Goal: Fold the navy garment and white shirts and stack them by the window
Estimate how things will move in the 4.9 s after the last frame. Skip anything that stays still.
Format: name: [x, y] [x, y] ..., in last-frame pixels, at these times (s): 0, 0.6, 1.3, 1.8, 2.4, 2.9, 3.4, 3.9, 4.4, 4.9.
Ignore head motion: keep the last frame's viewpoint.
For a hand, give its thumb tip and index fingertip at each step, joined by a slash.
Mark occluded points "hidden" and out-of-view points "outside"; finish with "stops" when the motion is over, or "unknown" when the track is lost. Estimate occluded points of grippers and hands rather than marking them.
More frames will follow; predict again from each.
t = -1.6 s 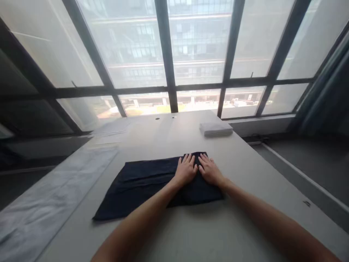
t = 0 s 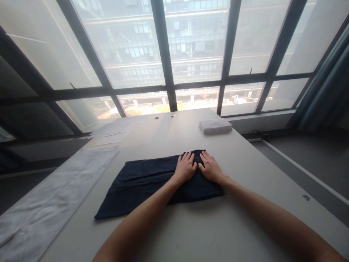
left hand: [196, 163]/[195, 154] [196, 163]/[195, 154] [184, 153]/[183, 146] [192, 160]/[195, 153] [194, 163]/[196, 155] [194, 161]/[195, 155] [196, 207]/[205, 186] [191, 194]/[201, 191] [190, 199]/[202, 198] [194, 191]/[193, 171]
right hand: [199, 164]/[200, 154] [202, 161]/[207, 152] unknown

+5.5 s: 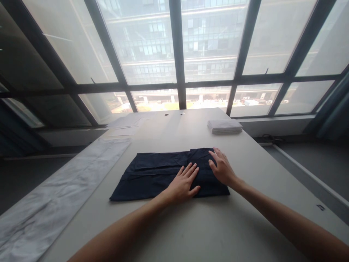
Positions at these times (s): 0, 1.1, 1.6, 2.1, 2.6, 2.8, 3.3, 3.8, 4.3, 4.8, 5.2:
navy garment: [169, 172] [169, 172] [169, 172] [169, 172] [170, 176] [170, 177] [170, 178] [171, 177] [181, 176] [186, 174] [186, 175]
left hand: [199, 188]/[201, 169] [199, 190]/[197, 168] [152, 166]/[152, 159] [128, 170]/[124, 172] [131, 169]/[127, 174] [132, 168]/[129, 171] [133, 166]/[132, 168] [135, 168]/[135, 164] [154, 159]/[158, 148] [172, 164]/[173, 156] [177, 168]/[176, 157]
right hand: [210, 160]/[208, 151] [194, 160]/[194, 154] stops

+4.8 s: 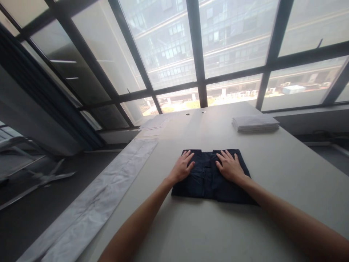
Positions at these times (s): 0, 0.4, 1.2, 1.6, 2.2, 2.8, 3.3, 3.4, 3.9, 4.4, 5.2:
left hand: [194, 163]/[195, 155] [199, 167]/[198, 156] [205, 171]/[203, 160] unknown
right hand: [217, 162]/[217, 154] [217, 161]/[217, 154] [209, 167]/[207, 155] [212, 169]/[207, 157] [209, 173]/[207, 159] unknown

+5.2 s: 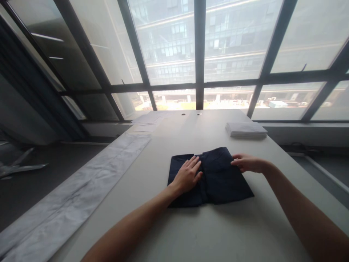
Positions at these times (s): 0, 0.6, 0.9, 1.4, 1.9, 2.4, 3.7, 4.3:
navy garment: [207, 178] [190, 182] [182, 183] [182, 183] [181, 181] [183, 179] [198, 176] [198, 177]
left hand: [201, 174]/[203, 163] [188, 160]/[191, 161] [172, 150]/[182, 158] [177, 160]/[178, 157] [186, 164]/[188, 157] [180, 158]/[182, 153] [179, 159]/[176, 156] [181, 169]/[181, 169]
right hand: [230, 164]/[228, 163] [206, 153]/[207, 149] [177, 158]/[181, 156] [189, 167]/[191, 158] [181, 190]/[184, 173] [179, 195]/[178, 179] [234, 179]/[231, 178] [219, 185]/[220, 183]

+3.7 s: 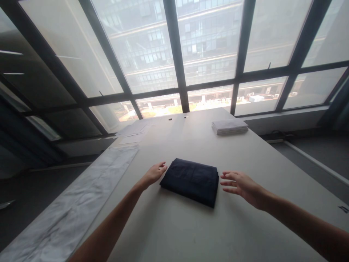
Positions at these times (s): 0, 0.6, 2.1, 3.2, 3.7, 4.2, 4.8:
navy garment: [190, 180] [190, 182] [231, 112] [226, 122] [229, 124] stops
left hand: [169, 166]/[168, 164] [172, 176]/[173, 177] [218, 115]/[219, 113] [226, 122]/[223, 119] [197, 130]/[194, 127] [199, 157]/[196, 150] unknown
right hand: [224, 176]/[221, 176] [211, 185]/[211, 183] [248, 110]/[246, 106] [230, 118]/[230, 116] [252, 114]/[252, 113] [219, 140]/[219, 137] [207, 156]/[207, 150]

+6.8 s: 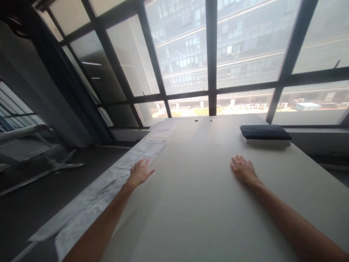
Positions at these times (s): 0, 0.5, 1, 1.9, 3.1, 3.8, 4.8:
white shirt: [121, 178] [117, 186] [130, 176] [197, 172] [205, 174] [206, 174] [217, 174]
left hand: [152, 168]/[149, 161] [142, 172]/[144, 167] [143, 160]/[145, 159] [218, 159]/[218, 154] [206, 167]/[205, 159] stops
right hand: [232, 164]/[232, 158] [233, 164]/[232, 159] [233, 164]/[233, 159] [232, 164]/[233, 159] [215, 171]/[211, 167] [207, 169]/[205, 165] [252, 164]/[246, 161]

